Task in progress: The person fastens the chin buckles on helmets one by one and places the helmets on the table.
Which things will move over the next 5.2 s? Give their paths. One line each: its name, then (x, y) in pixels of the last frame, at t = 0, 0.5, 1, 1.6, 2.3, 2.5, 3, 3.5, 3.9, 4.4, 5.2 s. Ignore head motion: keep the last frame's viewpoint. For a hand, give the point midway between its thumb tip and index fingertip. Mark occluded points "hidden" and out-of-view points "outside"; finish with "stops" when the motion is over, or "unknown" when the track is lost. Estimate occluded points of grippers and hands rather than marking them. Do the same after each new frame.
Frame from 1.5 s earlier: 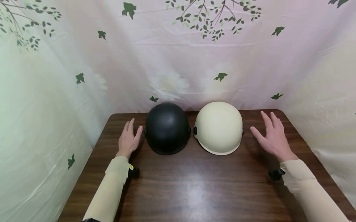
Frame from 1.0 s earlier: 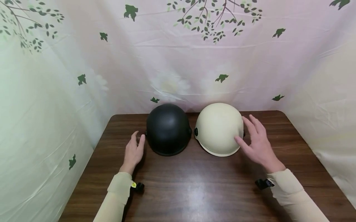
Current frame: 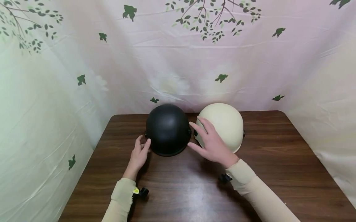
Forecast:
left hand: (147, 138) (148, 136) (152, 133) (155, 134) (153, 135) (154, 135) (152, 133) (151, 131) (149, 131) stops
right hand: (192, 134) (180, 131) (173, 129) (173, 131) (172, 132) (172, 132) (173, 131) (176, 129) (177, 130) (179, 130) (181, 128)

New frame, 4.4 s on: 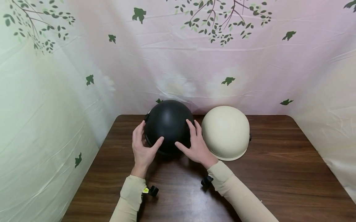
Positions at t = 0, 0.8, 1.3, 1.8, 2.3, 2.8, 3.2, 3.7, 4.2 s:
left hand: (155, 130) (155, 129) (156, 129) (167, 136) (153, 131) (154, 134) (153, 134) (151, 133) (151, 132)
right hand: (184, 132) (186, 131) (184, 131) (183, 130) (184, 129) (184, 127) (186, 125) (190, 124) (194, 124)

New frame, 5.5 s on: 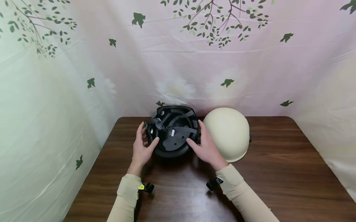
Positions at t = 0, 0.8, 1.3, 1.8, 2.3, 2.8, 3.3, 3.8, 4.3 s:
left hand: (152, 131) (153, 131) (152, 131) (150, 132) (151, 133) (150, 133) (147, 133) stops
right hand: (196, 129) (194, 131) (197, 130) (198, 122) (185, 116) (168, 114) (157, 117) (153, 121) (154, 121)

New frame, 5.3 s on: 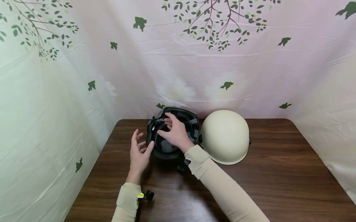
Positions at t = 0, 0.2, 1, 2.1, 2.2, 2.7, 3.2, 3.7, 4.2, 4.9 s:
left hand: (146, 136) (146, 136) (147, 136) (149, 137) (149, 137) (150, 137) (150, 137) (148, 135) (146, 129) (141, 120)
right hand: (164, 122) (165, 122) (180, 118) (192, 126) (192, 127) (193, 128) (195, 127) stops

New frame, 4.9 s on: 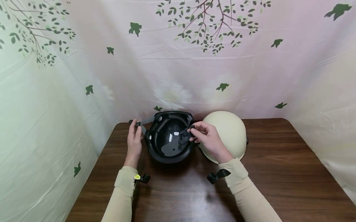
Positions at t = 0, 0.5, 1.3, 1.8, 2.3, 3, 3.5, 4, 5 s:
left hand: (139, 123) (144, 118) (156, 120) (160, 122) (162, 122) (165, 126) (168, 130) (168, 129) (165, 129)
right hand: (194, 130) (192, 132) (188, 131) (190, 132) (188, 132) (185, 131) (184, 132) (182, 133) (180, 135)

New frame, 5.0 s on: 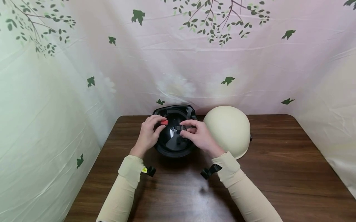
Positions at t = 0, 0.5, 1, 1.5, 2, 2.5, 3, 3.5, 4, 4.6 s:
left hand: (168, 123) (170, 125) (171, 126) (172, 127) stops

